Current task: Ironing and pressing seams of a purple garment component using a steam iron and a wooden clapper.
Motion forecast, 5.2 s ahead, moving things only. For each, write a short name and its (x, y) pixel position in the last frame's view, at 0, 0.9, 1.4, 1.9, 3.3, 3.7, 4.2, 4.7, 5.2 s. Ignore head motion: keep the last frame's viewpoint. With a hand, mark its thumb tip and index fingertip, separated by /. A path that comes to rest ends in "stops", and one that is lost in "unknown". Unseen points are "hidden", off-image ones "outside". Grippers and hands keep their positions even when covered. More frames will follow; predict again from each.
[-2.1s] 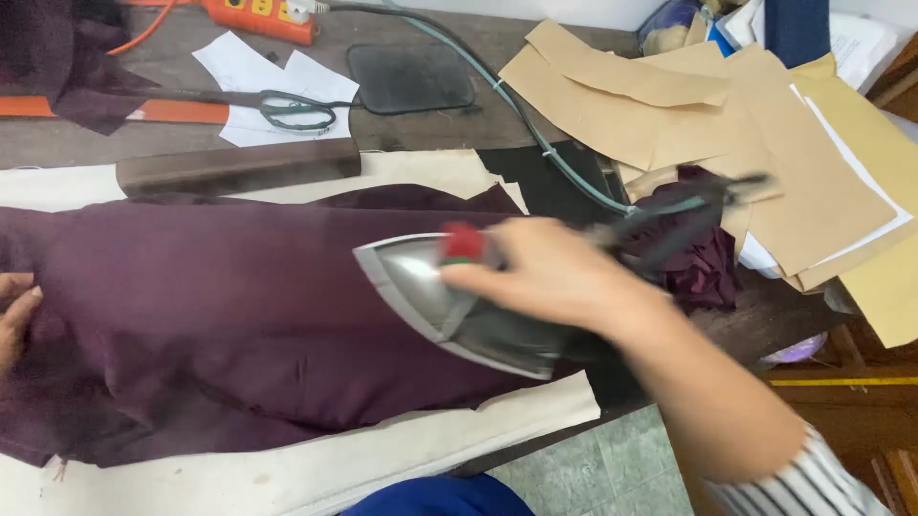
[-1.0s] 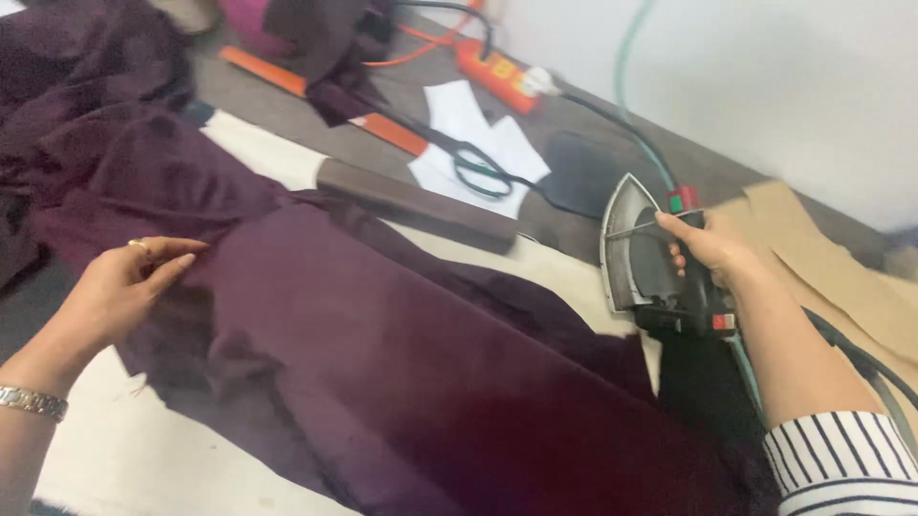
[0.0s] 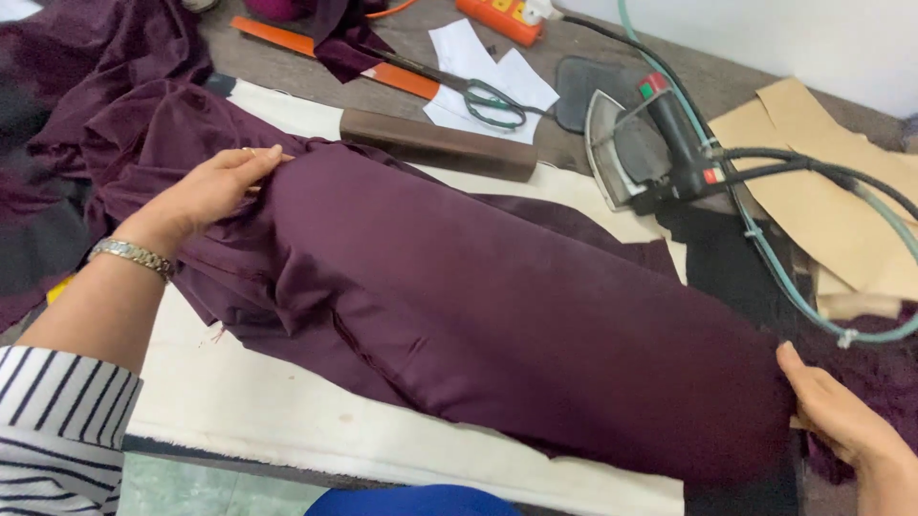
purple garment piece: (488, 308) (475, 302) (490, 299) (514, 286) (515, 295) (493, 305) (487, 290) (495, 294) (484, 298)
left hand: (279, 151)/(302, 166) (251, 118)/(253, 120) (184, 77)/(190, 85) (284, 39)/(286, 48) (294, 123)/(290, 123) (285, 152)/(259, 145) (267, 208)/(282, 195) (218, 240)/(238, 236) (285, 177)/(291, 157)
right hand: (782, 347)/(742, 387) (785, 409)/(795, 407) outside outside/(903, 294) (916, 369)/(917, 388) (811, 387)/(782, 393) (789, 409)/(770, 387) (877, 409)/(878, 422) (811, 398)/(822, 396)

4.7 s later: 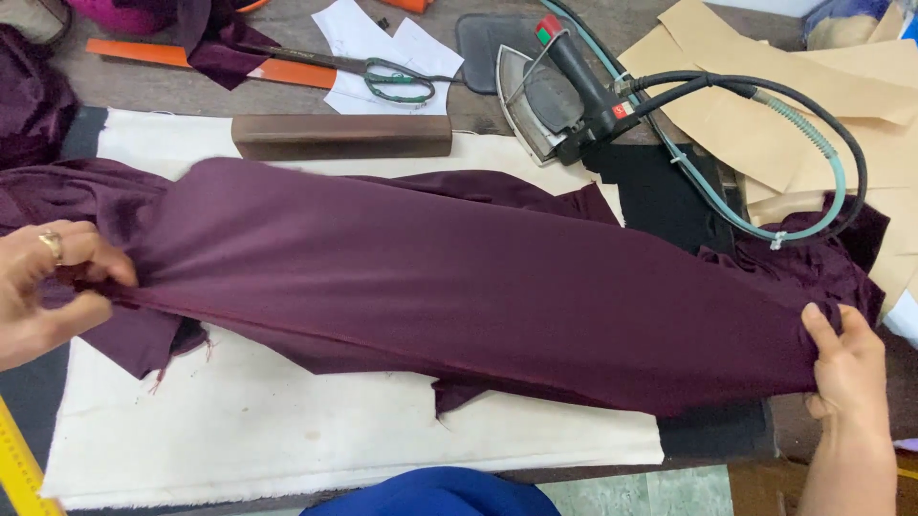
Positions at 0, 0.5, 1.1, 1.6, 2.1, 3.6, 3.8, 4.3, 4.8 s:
steam iron: (555, 93) (555, 93) (555, 93) (555, 93) (556, 97) (443, 189) (423, 230) (566, 368) (628, 140)
purple garment piece: (438, 280) (430, 285) (435, 289) (437, 289) (400, 285) stops
left hand: (108, 296)/(130, 287) (165, 211)/(168, 188) (235, 195)/(269, 165) (235, 200)/(270, 166) (265, 180)/(268, 172) (248, 163)/(258, 180) (247, 163)/(250, 190) (246, 162)/(249, 188) (248, 166)/(256, 181)
right hand: (803, 306)/(806, 317) (751, 308)/(760, 304) (607, 410)/(600, 410) (636, 134)/(642, 118) (542, 43)/(550, 72) (423, 139)/(497, 147) (419, 193)/(478, 207) (596, 379)/(628, 366) (639, 73)/(682, 115)

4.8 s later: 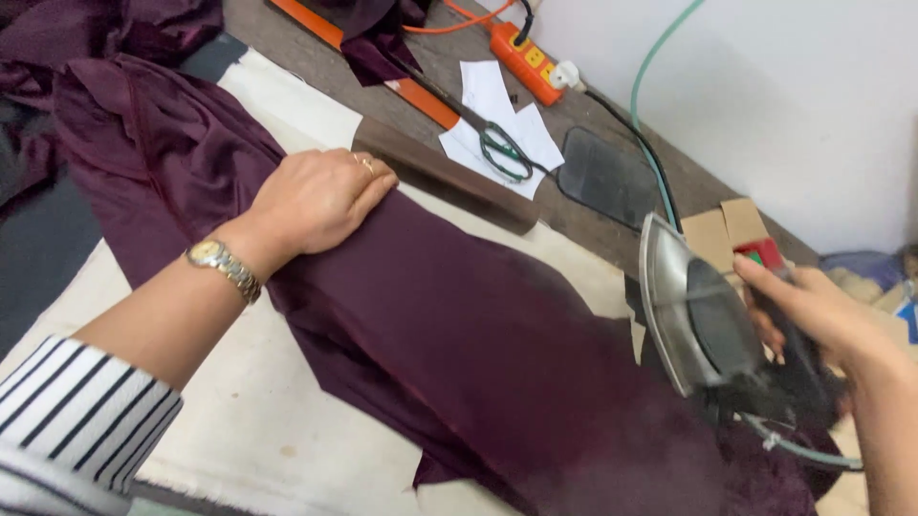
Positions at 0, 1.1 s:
steam iron: (717, 318) (646, 226)
right hand: (731, 261)/(752, 311) (748, 401)/(721, 404)

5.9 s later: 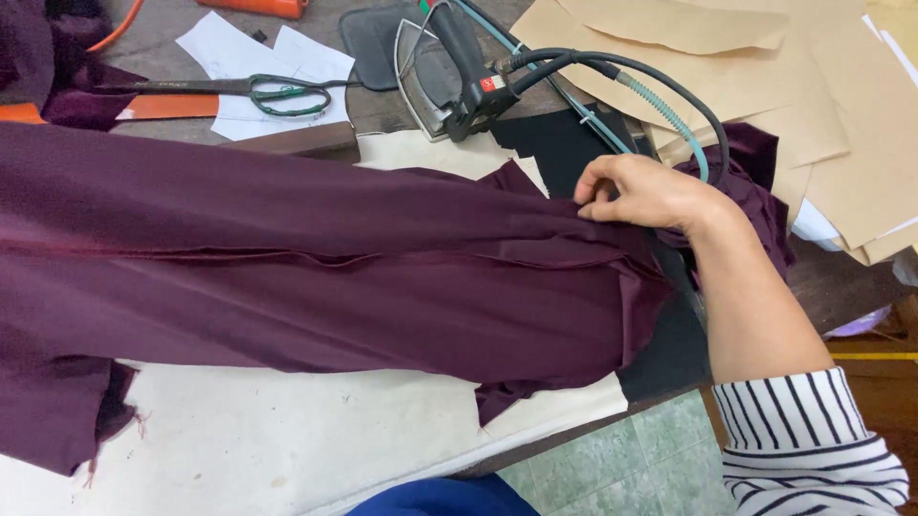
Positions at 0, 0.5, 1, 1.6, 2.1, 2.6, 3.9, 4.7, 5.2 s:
purple garment piece: (330, 265) (315, 247) (340, 287) (338, 296) (339, 299) (344, 297) (348, 292) (355, 299) (353, 301)
right hand: (592, 220)/(582, 208) (590, 143)/(587, 138) (635, 271)/(644, 280) (644, 300)/(656, 304) (641, 364)/(657, 358) (636, 226)/(630, 215) (576, 187)/(576, 233) (615, 172)/(631, 159) (616, 187)/(618, 177)

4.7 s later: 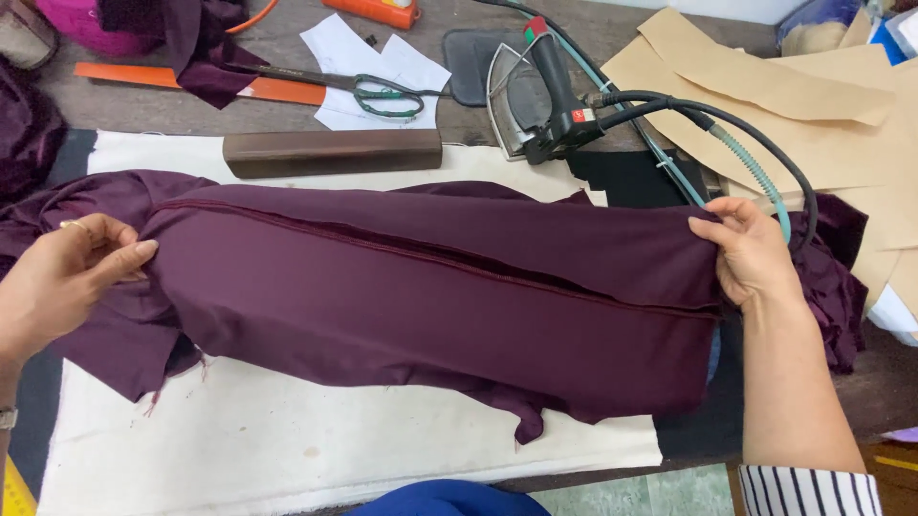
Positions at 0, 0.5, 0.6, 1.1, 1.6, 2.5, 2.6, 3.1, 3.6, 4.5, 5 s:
left hand: (150, 246)/(138, 257) (204, 220)/(196, 200) (253, 238)/(249, 206) (279, 220)/(284, 199) (341, 274)/(366, 254) (312, 291)/(351, 279) (310, 286)/(348, 280) (489, 336)/(505, 275) (252, 253)/(251, 198) (436, 278)/(447, 247) (441, 276)/(453, 248)
right hand: (693, 221)/(712, 211) (690, 235)/(694, 225) (679, 244)/(683, 229) (716, 264)/(715, 268) (686, 310)/(698, 326) (693, 383)/(704, 384) (699, 382)/(710, 383) (574, 339)/(584, 278) (662, 340)/(678, 290) (709, 221)/(704, 199) (545, 53)/(557, 66)

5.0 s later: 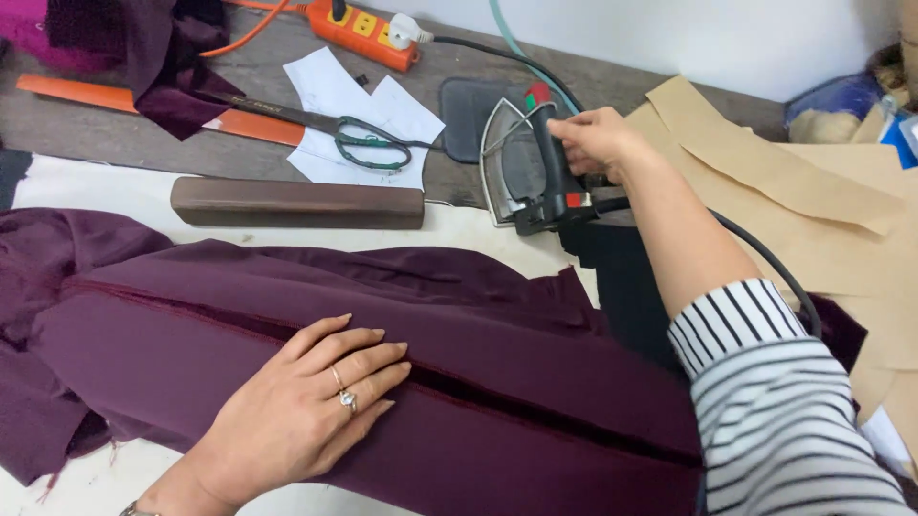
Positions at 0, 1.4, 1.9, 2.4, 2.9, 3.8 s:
steam iron: (531, 162) outside (678, 502) (553, 470) (382, 437) (75, 332)
purple garment piece: (402, 380) (402, 380) (402, 380) (402, 380) (218, 397) (110, 483)
left hand: (393, 402)/(412, 367) (379, 404)/(402, 370) (246, 360)/(258, 318) (125, 314)/(144, 278) (90, 276)/(88, 276) outside
right hand: (546, 120)/(557, 132) (783, 513)/(787, 515) (699, 475)/outside (564, 429)/(618, 457) (386, 390)/(464, 401) outside/(150, 254)

